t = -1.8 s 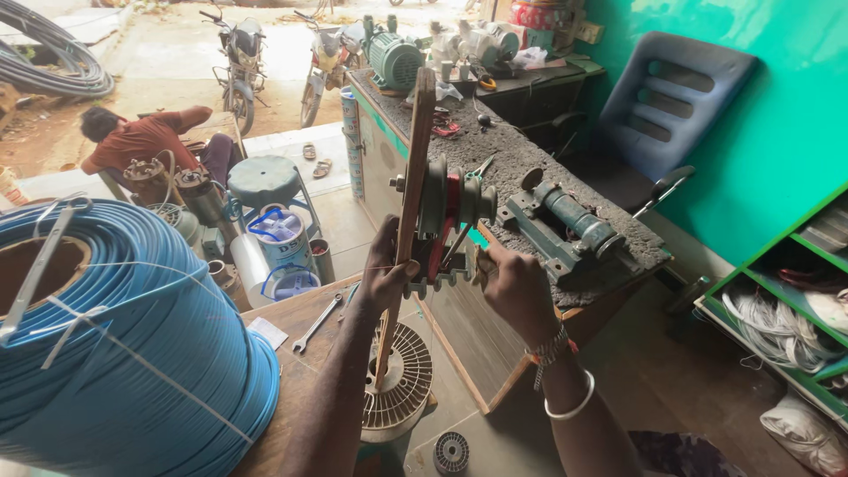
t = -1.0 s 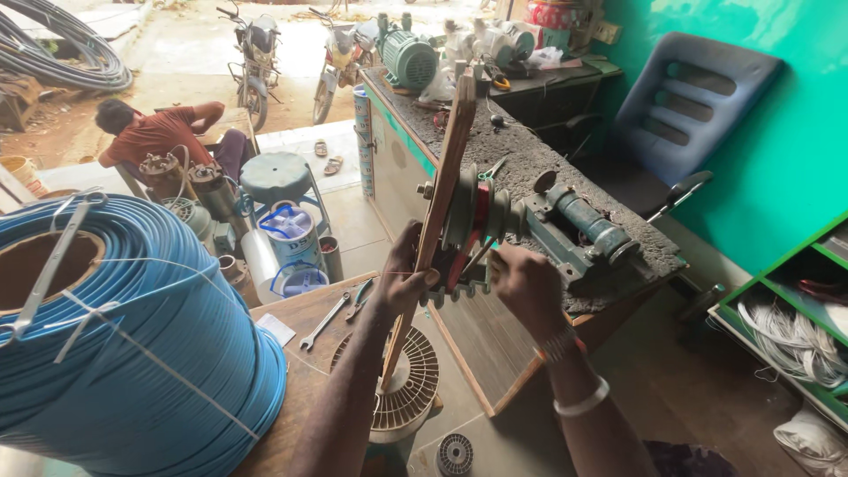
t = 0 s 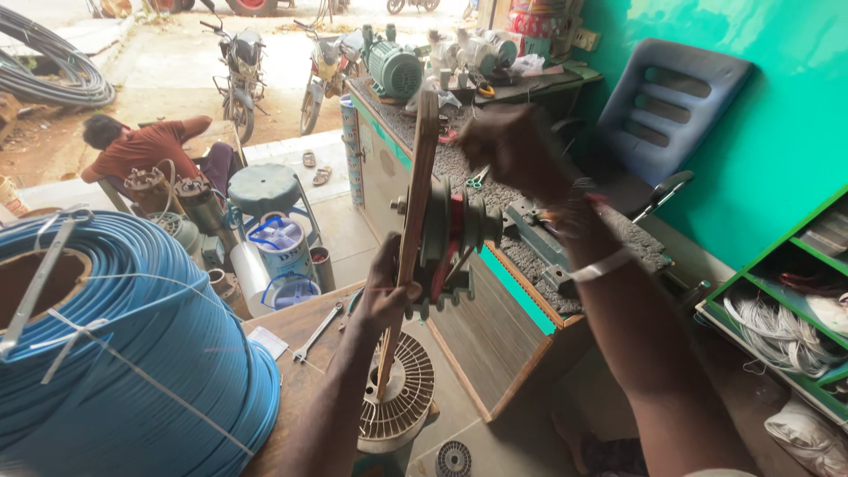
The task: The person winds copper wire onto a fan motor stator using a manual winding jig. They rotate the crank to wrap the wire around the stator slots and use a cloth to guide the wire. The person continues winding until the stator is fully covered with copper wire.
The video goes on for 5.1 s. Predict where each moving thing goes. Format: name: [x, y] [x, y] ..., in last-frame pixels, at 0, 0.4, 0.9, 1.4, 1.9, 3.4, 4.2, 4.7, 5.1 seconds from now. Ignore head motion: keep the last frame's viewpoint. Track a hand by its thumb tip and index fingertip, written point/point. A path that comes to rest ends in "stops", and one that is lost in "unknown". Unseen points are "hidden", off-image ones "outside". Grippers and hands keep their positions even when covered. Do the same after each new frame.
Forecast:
wooden winding jig with stepped coil former and copper wire: [432, 236] [409, 219] [390, 211] [392, 221] [421, 228] [438, 234] [435, 227] [438, 228] [429, 225]
small brownish cloth: [469, 146] [456, 245] hidden hidden hidden hidden hidden [481, 180] [497, 343]
left hand: [416, 289]/[415, 245] [402, 272]/[395, 237] [379, 254]/[372, 207] [403, 257]/[382, 190] [419, 273]/[413, 201] [428, 277]/[434, 221] [427, 273]/[429, 220] [431, 274]/[433, 224] [421, 270]/[425, 219]
right hand: [468, 145]/[467, 148] [438, 257]/[452, 251] [421, 250]/[421, 235] [426, 244]/[433, 238] [459, 248]/[458, 250] [485, 181]/[487, 180] [453, 281]/[453, 277] [488, 191]/[476, 188] [515, 300]/[498, 309]

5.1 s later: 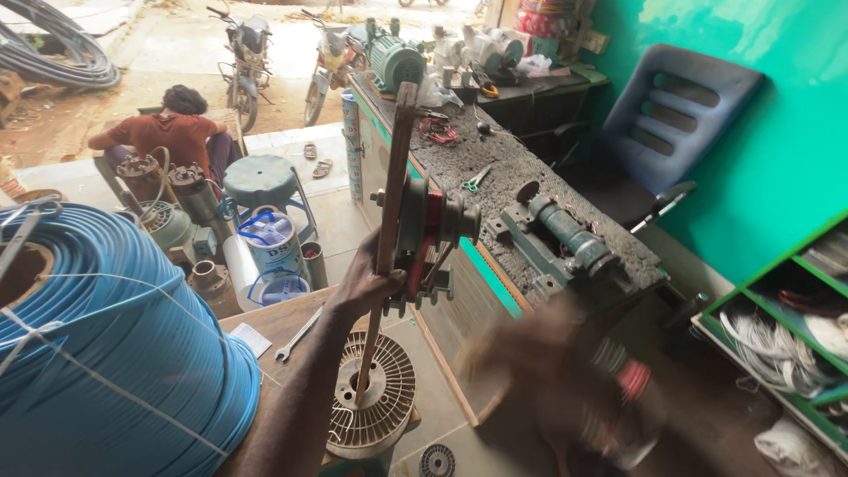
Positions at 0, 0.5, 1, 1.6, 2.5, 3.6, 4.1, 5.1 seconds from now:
wooden winding jig with stepped coil former and copper wire: [411, 232] [408, 231] [429, 246] [423, 235] [409, 231] [408, 230] [415, 234] [439, 244]
small brownish cloth: [470, 360] [424, 406] [447, 352] [471, 293] [478, 260] [448, 351] [422, 340] [511, 239]
left hand: [400, 279]/[409, 225] [396, 280]/[407, 222] [411, 292]/[421, 221] [409, 280]/[415, 226] [395, 277]/[402, 223] [395, 277]/[401, 218] [402, 283]/[410, 224] [425, 290]/[433, 228]
right hand: [492, 316]/[474, 325] [454, 403]/[441, 395] [449, 282]/[447, 278] [480, 283]/[475, 290] [486, 272]/[480, 267] [457, 350]/[452, 348] [426, 338]/[421, 331] [512, 251]/[506, 248]

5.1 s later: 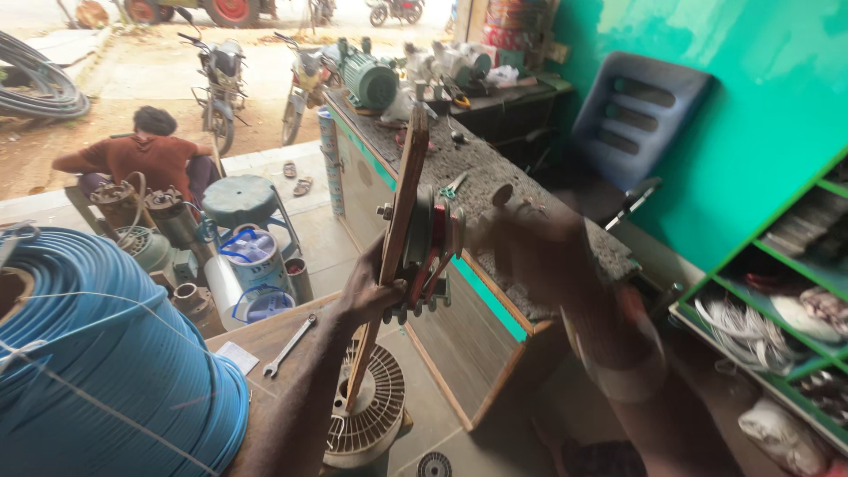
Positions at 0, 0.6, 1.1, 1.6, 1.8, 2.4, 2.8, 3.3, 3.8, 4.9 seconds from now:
wooden winding jig with stepped coil former and copper wire: [415, 244] [398, 242] [390, 241] [401, 244] [394, 239] [395, 242] [399, 244] [389, 240] [389, 240] [402, 250]
small brownish cloth: [480, 233] [450, 417] [407, 332] [447, 195] [410, 348] [409, 356] [459, 173] [442, 386] [414, 390] hidden
left hand: [404, 288]/[409, 230] [388, 287]/[395, 238] [381, 285]/[387, 241] [389, 289]/[397, 238] [383, 285]/[390, 237] [384, 288]/[391, 239] [390, 285]/[398, 239] [382, 283]/[387, 231] [381, 286]/[388, 237] [390, 291]/[397, 235]
right hand: [481, 244]/[476, 242] [462, 392]/[454, 389] [417, 338]/[405, 333] [433, 215]/[435, 210] [418, 348]/[415, 342] [412, 361]/[404, 355] [463, 198]/[459, 198] [456, 372]/[453, 364] [425, 388]/[415, 386] [418, 238]/[430, 215]

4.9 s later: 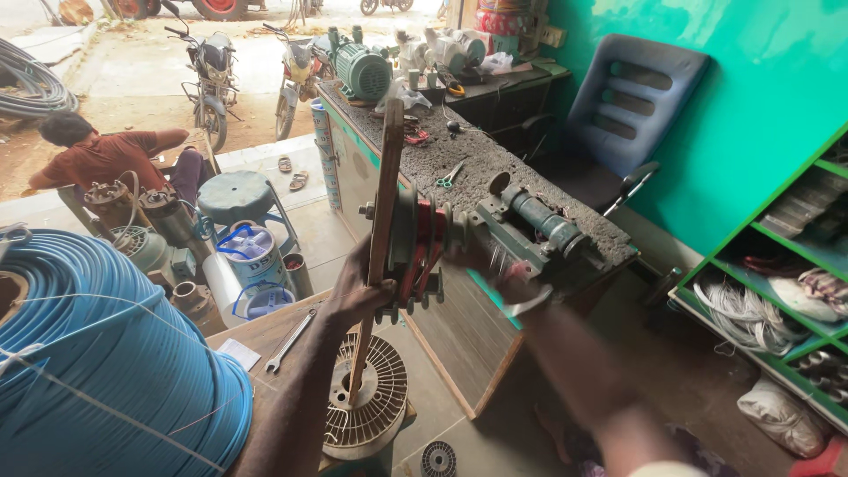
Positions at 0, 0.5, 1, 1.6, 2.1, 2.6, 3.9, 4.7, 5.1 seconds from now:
small brownish cloth: hidden [418, 313] [469, 164] [472, 249] [422, 409] hidden hidden [410, 357] [447, 166]
right hand: [417, 233]/[428, 209] [413, 318]/[412, 312] [468, 181]/[469, 187] [470, 262]/[473, 257] [442, 407]/[434, 405] [420, 294]/[415, 296] [418, 276]/[413, 270] [429, 360]/[406, 348] [446, 184]/[443, 180]

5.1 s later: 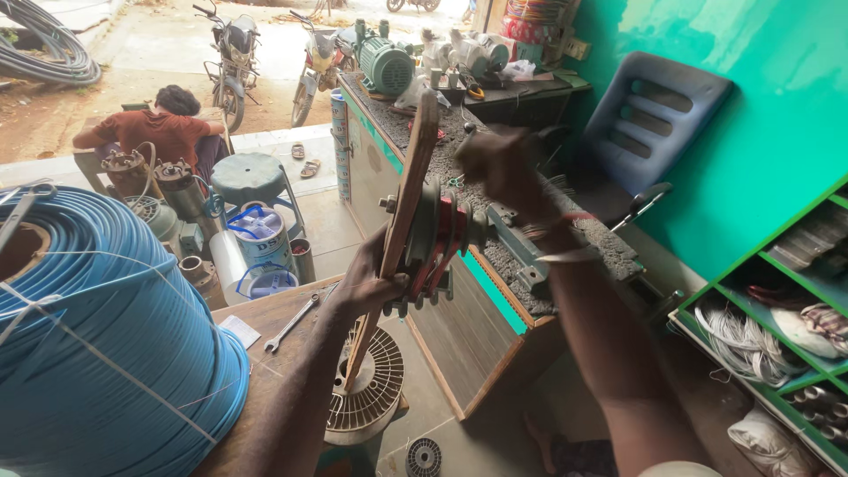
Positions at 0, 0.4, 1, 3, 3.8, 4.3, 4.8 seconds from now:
wooden winding jig with stepped coil former and copper wire: [419, 238] [412, 233] [402, 230] [395, 224] [414, 230] [398, 231] [407, 235]
small brownish cloth: [468, 160] [444, 367] [423, 381] [416, 419] [493, 242] [430, 300] [494, 165]
left hand: [403, 281]/[414, 229] [397, 274]/[406, 223] [390, 275]/[399, 223] [387, 267]/[394, 223] [399, 271]/[408, 222] [390, 272]/[397, 225] [395, 276]/[407, 229]
right hand: [465, 178]/[463, 174] [451, 361]/[446, 356] [436, 383]/[434, 378] [440, 409]/[434, 415] [506, 223]/[501, 221] [439, 303]/[428, 300] [497, 161]/[501, 165]

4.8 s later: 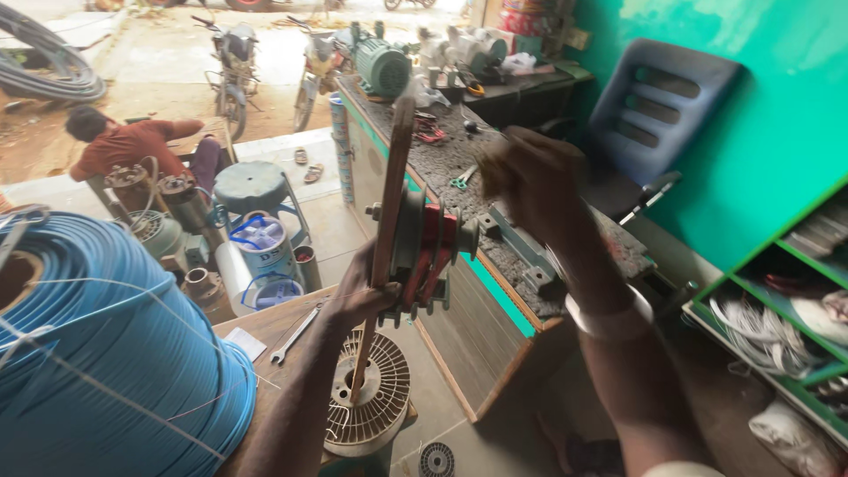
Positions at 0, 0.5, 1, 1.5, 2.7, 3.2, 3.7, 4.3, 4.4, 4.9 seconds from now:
wooden winding jig with stepped coil former and copper wire: [405, 248] [407, 243] [401, 243] [399, 244] [394, 253] [409, 261] [400, 248] [377, 244] [395, 249] [407, 247]
small brownish cloth: [492, 174] [475, 415] [434, 406] [428, 332] hidden [459, 215] [485, 195] [452, 185] [458, 186] [481, 193]
left hand: [394, 292]/[405, 240] [395, 287]/[404, 234] [394, 285]/[401, 239] [385, 288]/[398, 240] [386, 297]/[399, 250] [402, 305]/[411, 260] [387, 293]/[396, 251] [373, 287]/[382, 248] [383, 293]/[391, 249] [395, 290]/[403, 244]
right hand: [495, 169]/[499, 173] [501, 381]/[497, 379] [462, 417]/[446, 413] [423, 338]/[419, 330] [428, 289]/[430, 285] [458, 225]/[452, 223] [475, 223]/[469, 218] [471, 185]/[463, 180] [444, 236]/[438, 233] [481, 207]/[480, 208]

